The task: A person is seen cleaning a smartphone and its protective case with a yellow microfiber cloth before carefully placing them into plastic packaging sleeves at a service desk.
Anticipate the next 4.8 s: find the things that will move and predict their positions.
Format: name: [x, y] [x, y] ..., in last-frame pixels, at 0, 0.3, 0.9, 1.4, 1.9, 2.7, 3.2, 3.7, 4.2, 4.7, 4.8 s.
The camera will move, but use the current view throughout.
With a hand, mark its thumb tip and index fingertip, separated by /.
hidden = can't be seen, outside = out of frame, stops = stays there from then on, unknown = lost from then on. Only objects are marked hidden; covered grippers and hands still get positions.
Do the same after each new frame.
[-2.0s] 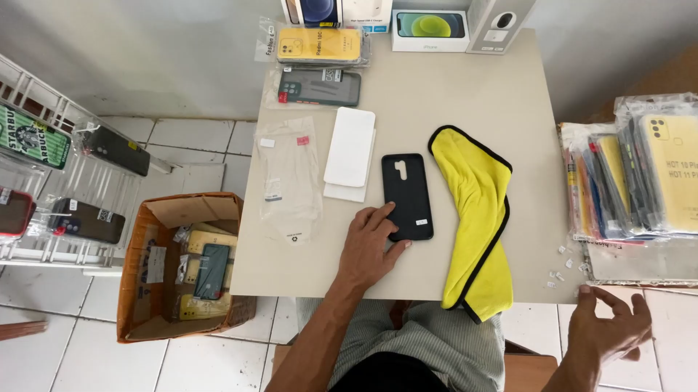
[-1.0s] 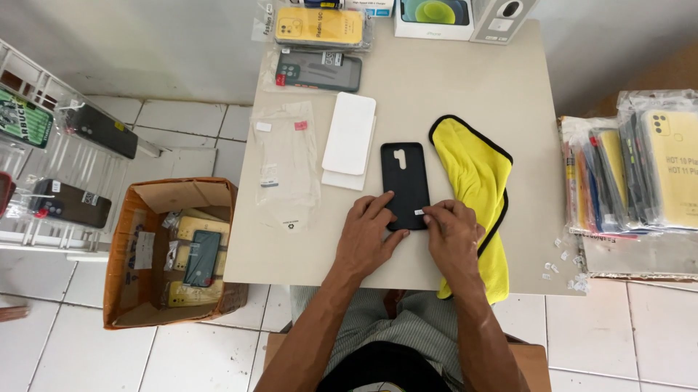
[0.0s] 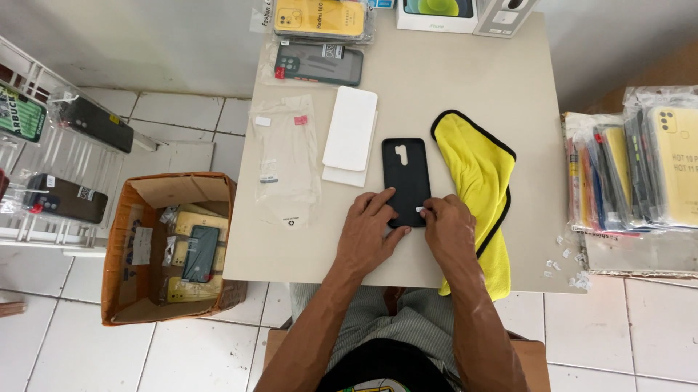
yellow microfiber cloth: [482, 197] [482, 197] [482, 197] [482, 197] [482, 197] [482, 197] [482, 197] [482, 197] [482, 197] [501, 204] [501, 204]
small white sticker: [420, 209] [420, 210] [421, 211] [421, 211] [457, 229] [564, 269] [553, 275] stops
right hand: [426, 210]/[424, 206] [425, 210]/[424, 210] [425, 211]/[428, 214] [429, 208]/[431, 214] [463, 230]/[463, 228] [536, 260]/[552, 265] [566, 277]/[564, 272] [564, 270]/[574, 264] [499, 215]/[504, 205] [451, 144]/[452, 137] [439, 155]/[436, 147]

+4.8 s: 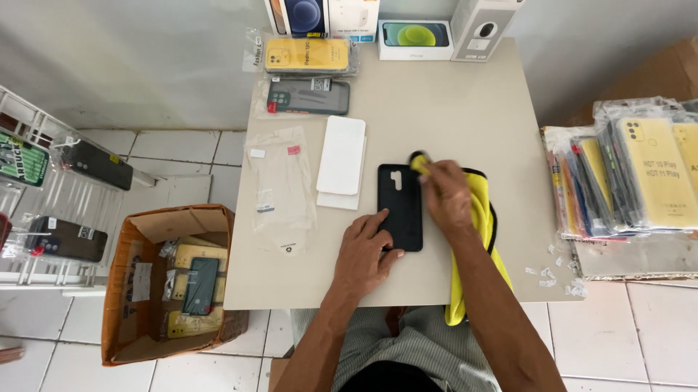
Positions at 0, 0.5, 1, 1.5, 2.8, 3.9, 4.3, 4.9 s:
black phone case: [399, 207] [391, 209] [397, 198] [396, 202] [395, 207] [425, 202] [421, 220] [412, 218]
yellow microfiber cloth: [480, 221] [459, 227] [468, 246] [480, 244] [464, 229] [471, 277] [502, 289] [485, 258]
left hand: [400, 251]/[387, 248] [400, 251]/[386, 249] [395, 249]/[381, 247] [399, 247]/[380, 245] [400, 247]/[382, 247] [386, 235]/[386, 234] [410, 265]/[406, 272] [418, 260]/[406, 245]
right hand: [423, 176]/[419, 169] [386, 186]/[381, 178] [389, 225]/[381, 221] [414, 206]/[407, 208] [405, 171]/[398, 168] [466, 210]/[462, 197] [454, 209]/[453, 196] [416, 201]/[415, 201]

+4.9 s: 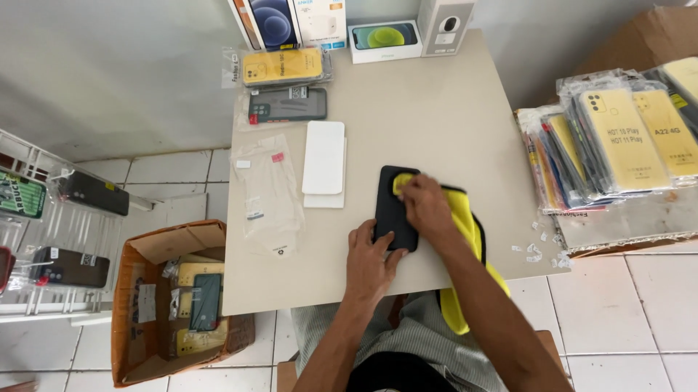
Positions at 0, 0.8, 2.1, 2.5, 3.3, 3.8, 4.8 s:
black phone case: [395, 209] [401, 208] [402, 206] [395, 204] [402, 207] [402, 206] [390, 184]
yellow microfiber cloth: [465, 237] [451, 248] [458, 220] [465, 237] [469, 276] [450, 325] [446, 269]
left hand: [405, 249]/[392, 235] [405, 247]/[397, 240] [405, 247]/[395, 241] [404, 246]/[394, 240] [405, 250]/[396, 232] [419, 251]/[397, 233] [400, 233]/[395, 228]
right hand: [400, 193]/[399, 194] [397, 187]/[402, 193] [408, 168]/[408, 160] [401, 208]/[399, 198] [394, 320]/[397, 312] [427, 297]/[438, 301] [458, 204]/[452, 198]

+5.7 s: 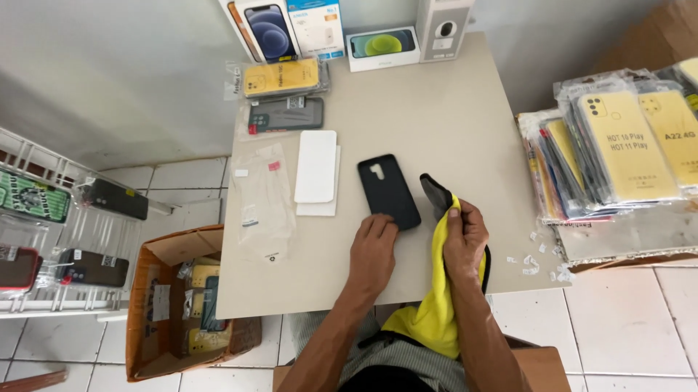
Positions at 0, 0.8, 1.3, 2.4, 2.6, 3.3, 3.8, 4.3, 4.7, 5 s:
black phone case: [389, 193] [363, 206] [359, 209] [331, 183] [317, 198] [309, 226] stops
yellow microfiber cloth: [440, 278] [442, 242] [431, 288] [449, 219] stops
white and yellow insert card: [315, 167] [315, 167] [315, 167] [312, 175] [307, 170] [348, 226] [372, 260] [398, 181] [392, 193] [390, 201]
left hand: [393, 232]/[394, 234] [387, 251]/[383, 256] [385, 254]/[377, 256] [374, 256]/[374, 245] [375, 251]/[371, 247] [326, 219]/[339, 212] [359, 238]/[339, 206] [359, 236]/[354, 223] [385, 251]/[365, 223] [389, 253]/[376, 225]
right hand: [461, 210]/[455, 202] [381, 188]/[380, 186] [394, 245]/[385, 236] [323, 145]/[331, 129] [325, 131]/[321, 128] [403, 240]/[403, 235] [381, 279]/[376, 261] [404, 167]/[413, 151] [393, 176]/[397, 164] [389, 186]/[394, 165]

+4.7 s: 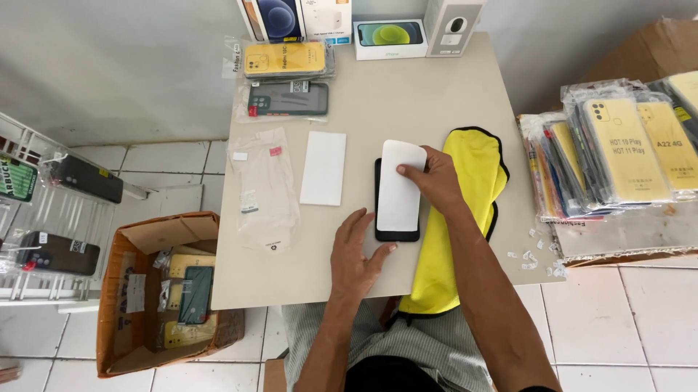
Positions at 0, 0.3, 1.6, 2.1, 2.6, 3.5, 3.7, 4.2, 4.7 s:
black phone case: [397, 235] [397, 235] [393, 200] stops
white and yellow insert card: [400, 186] [398, 194] [393, 198] [394, 200] [395, 201] [396, 200] [395, 201] [393, 200] [391, 192]
left hand: [394, 244]/[373, 216] [396, 246]/[383, 218] [392, 212]/[390, 197] [397, 200]/[392, 175] [395, 202]/[396, 175] [393, 198]/[392, 173] [392, 198]/[392, 173] [392, 196]/[390, 173] [389, 195]/[383, 172]
right hand: [400, 170]/[405, 158] [397, 179]/[402, 158] [412, 170]/[407, 163] [408, 175]/[401, 167] [406, 180]/[399, 166] [402, 224]/[400, 207] [401, 242]/[402, 228] [401, 194]/[394, 172] [398, 193]/[408, 170]

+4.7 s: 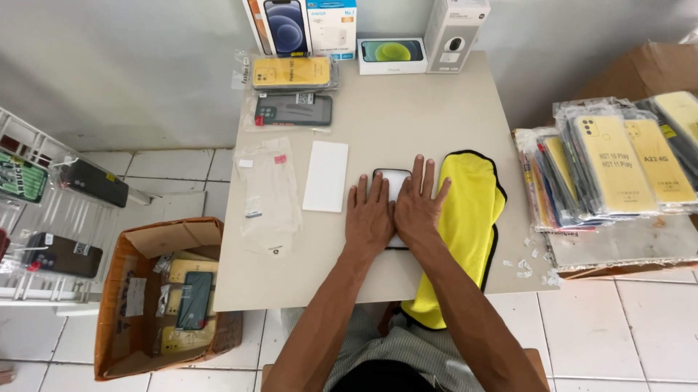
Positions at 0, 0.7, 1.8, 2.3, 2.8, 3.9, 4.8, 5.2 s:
yellow microfiber cloth: [467, 229] [467, 229] [467, 229] [467, 229] [450, 244] [445, 265] [445, 246] [443, 246]
white and yellow insert card: [393, 201] [391, 212] [390, 211] [389, 208] [392, 209] [390, 207] [385, 214] [388, 210]
left hand: [391, 203]/[385, 181] [386, 213]/[382, 199] [382, 254]/[393, 241] [388, 249]/[388, 246] [389, 248]/[386, 244] [386, 248]/[372, 217] [390, 247]/[385, 246] [394, 245]/[388, 246]
right hand: [400, 202]/[409, 180] [411, 224]/[406, 216] [383, 194]/[372, 179] [392, 220]/[386, 205] [416, 188]/[411, 181] [408, 247]/[410, 250] [385, 207]/[383, 185] [386, 195]/[380, 177]

